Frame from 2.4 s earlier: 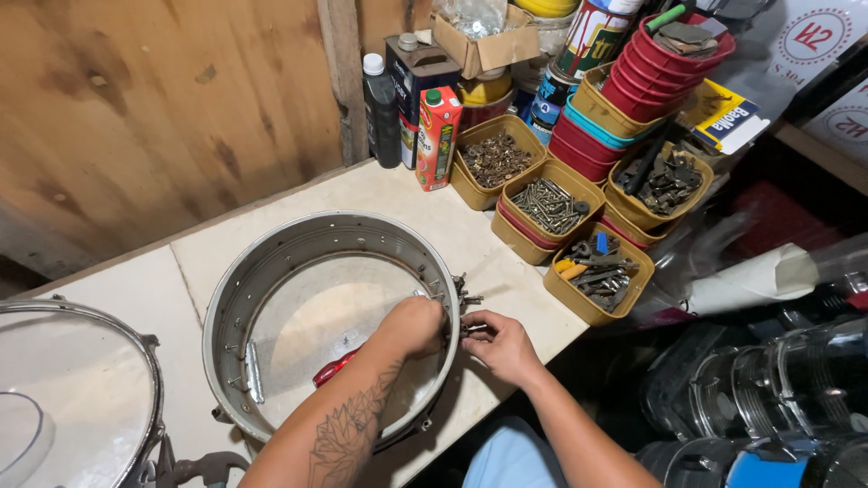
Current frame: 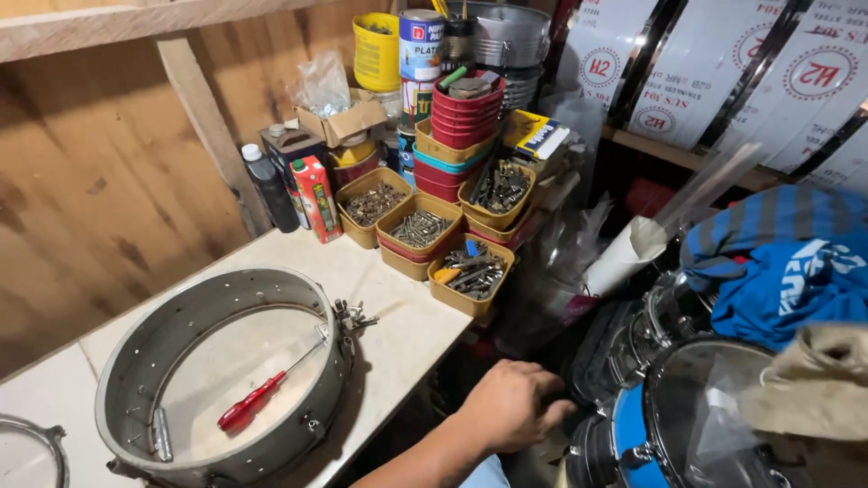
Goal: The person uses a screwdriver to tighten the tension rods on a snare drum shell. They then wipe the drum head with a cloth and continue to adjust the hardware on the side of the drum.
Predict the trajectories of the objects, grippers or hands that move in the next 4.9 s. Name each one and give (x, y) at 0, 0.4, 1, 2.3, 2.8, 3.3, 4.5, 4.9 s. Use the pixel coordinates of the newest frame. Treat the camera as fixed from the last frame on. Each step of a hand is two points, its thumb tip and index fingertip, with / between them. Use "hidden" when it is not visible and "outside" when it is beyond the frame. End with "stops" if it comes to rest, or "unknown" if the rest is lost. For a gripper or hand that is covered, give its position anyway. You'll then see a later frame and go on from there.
red-handled screwdriver: (271, 384) (271, 384) (271, 384) (271, 384) (271, 384) (276, 380) (258, 362) (266, 365)
beige cloth rag: hidden (554, 352) (504, 346) (530, 379) hidden hidden hidden hidden
left hand: (570, 409)/(552, 399) (574, 424)/(578, 383) (522, 393)/(522, 371) (518, 340)/(506, 357) (392, 347)/(381, 335) (265, 401)/(257, 392) (251, 375)/(240, 369) (238, 367)/(246, 361)

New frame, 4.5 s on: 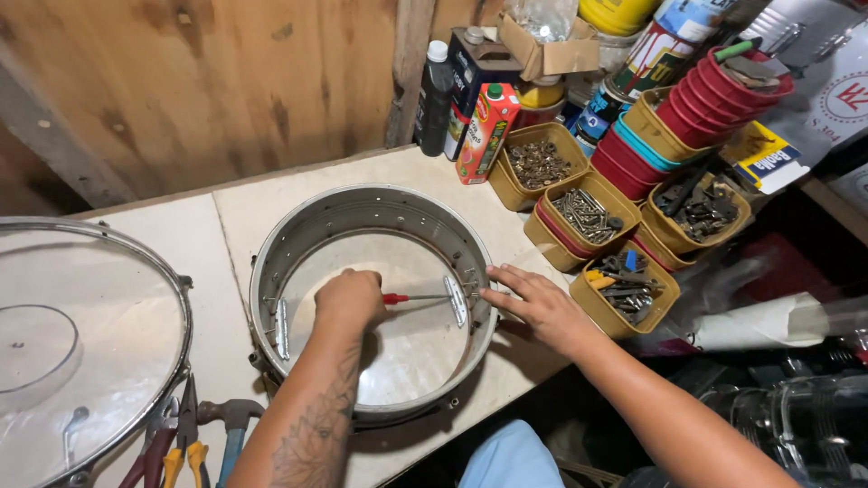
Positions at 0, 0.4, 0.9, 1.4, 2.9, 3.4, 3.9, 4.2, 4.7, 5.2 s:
left hand: (390, 315)/(374, 300) (376, 299)/(380, 293) (374, 294)/(384, 290) (375, 295)/(384, 294) (382, 292)/(391, 290) (370, 286)/(376, 293) (382, 295)/(379, 293) (371, 287)/(377, 295) stops

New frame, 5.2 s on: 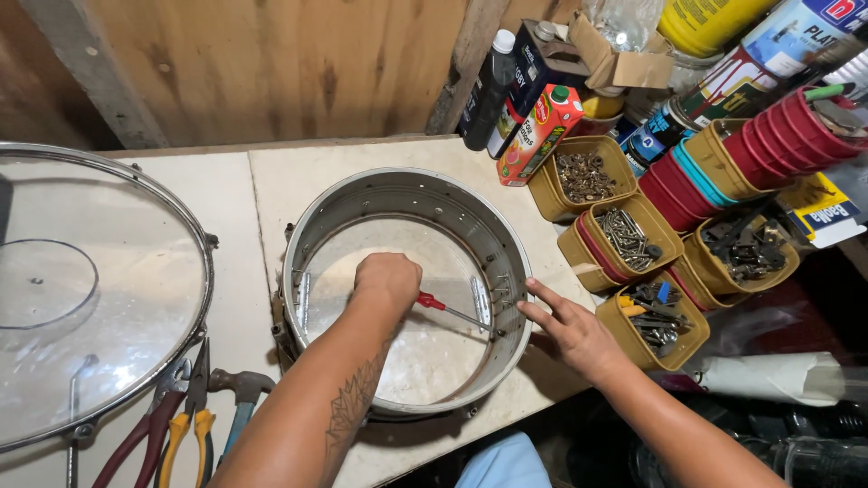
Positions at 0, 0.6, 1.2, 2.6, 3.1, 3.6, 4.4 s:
metal snare drum shell: (406, 293) (405, 294) (406, 292) (403, 294) (408, 294) (420, 293) (428, 293)
left hand: (403, 281)/(403, 288) (404, 314)/(401, 305) (415, 294)/(417, 289) (426, 305)/(424, 292) (423, 303)/(424, 290) (409, 306)/(408, 293) (401, 308)/(409, 307)
right hand: (532, 335)/(520, 305) (533, 336)/(520, 306) (532, 334)/(520, 304) (523, 346)/(528, 322) (527, 339)/(528, 325) (537, 353)/(543, 307) (547, 335)/(532, 304)

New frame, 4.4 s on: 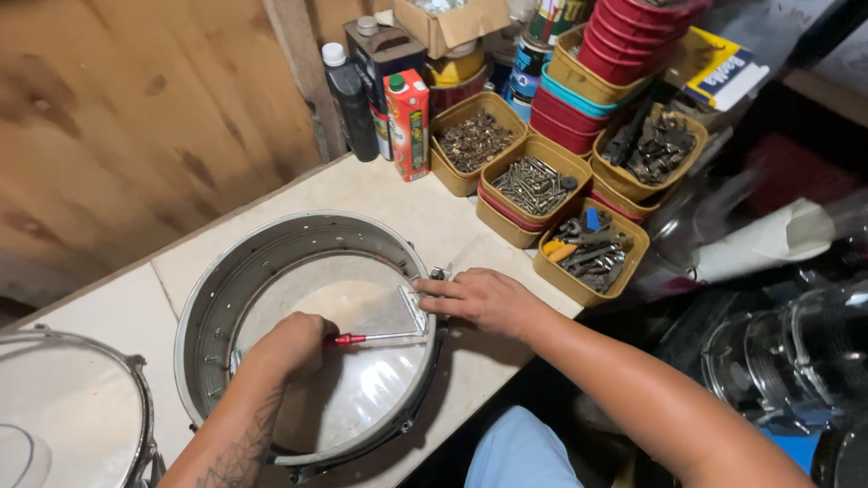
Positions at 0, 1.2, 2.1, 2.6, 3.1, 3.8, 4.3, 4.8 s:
red-handled screwdriver: (350, 339) (353, 329) (348, 360) (352, 363) stops
metal snare drum shell: (306, 339) (315, 331) (318, 360) stops
left hand: (315, 353)/(330, 346) (327, 322)/(330, 331) (340, 385)/(332, 374) (347, 377)/(333, 374) (350, 371)/(336, 370) (348, 374)/(335, 373) (348, 375)/(334, 373) (360, 360)/(337, 370)
right hand: (441, 327)/(422, 303) (438, 318)/(418, 304) (439, 343)/(432, 334) stops

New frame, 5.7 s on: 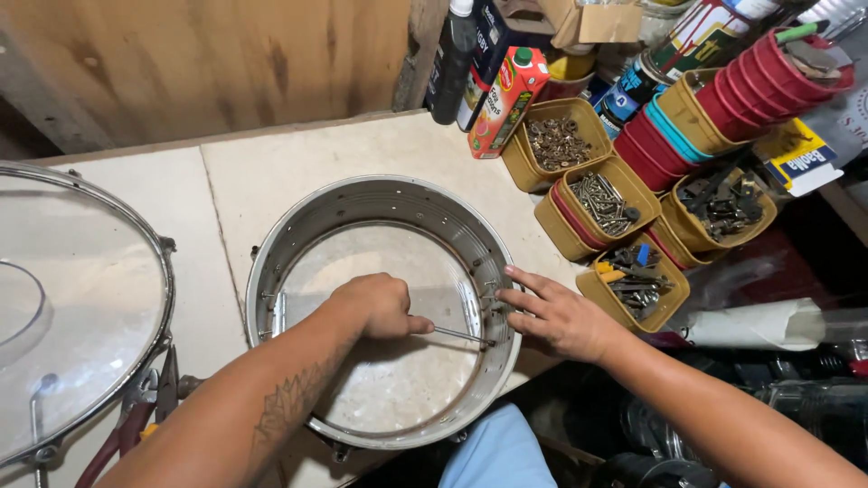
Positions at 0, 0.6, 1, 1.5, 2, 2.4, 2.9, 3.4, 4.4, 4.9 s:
left hand: (430, 330)/(400, 327) (416, 335)/(397, 330) (423, 334)/(400, 333) (422, 332)/(401, 329) (425, 329)/(400, 327) (424, 334)/(399, 333) (422, 336)/(397, 329) (425, 328)/(401, 322) (403, 347)/(386, 341) (396, 343)/(383, 337)

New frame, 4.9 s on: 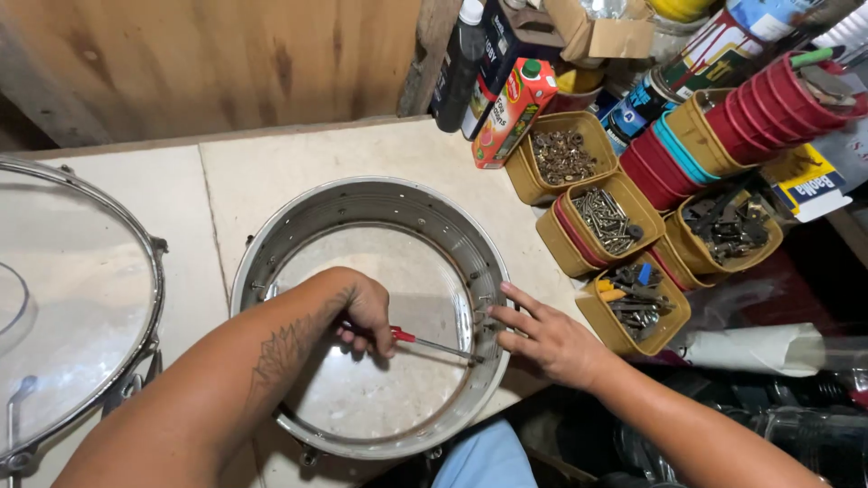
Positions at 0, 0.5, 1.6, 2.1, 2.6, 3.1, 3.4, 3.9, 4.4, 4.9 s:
red-handled screwdriver: (399, 335) (402, 326) (397, 332) (409, 327) (412, 335) outside outside outside outside outside
metal snare drum shell: (370, 317) (372, 314) (368, 320) (368, 319) (378, 325) (386, 331) (385, 323) (388, 334) stops
left hand: (388, 356)/(375, 348) (373, 347)/(373, 338) (382, 335)/(381, 325) (389, 315)/(386, 312) (393, 304)/(388, 295) (89, 429)/(70, 407) outside outside outside/(116, 477) (432, 431)/(411, 403)
right hand: (510, 349)/(501, 338) (514, 346)/(501, 337) (512, 347)/(498, 338) (510, 351)/(501, 340) (514, 353)/(501, 343) (503, 364)/(493, 341) (511, 360)/(476, 342) (557, 432)/(578, 410) (519, 435)/(526, 415) (477, 430)/(477, 414)

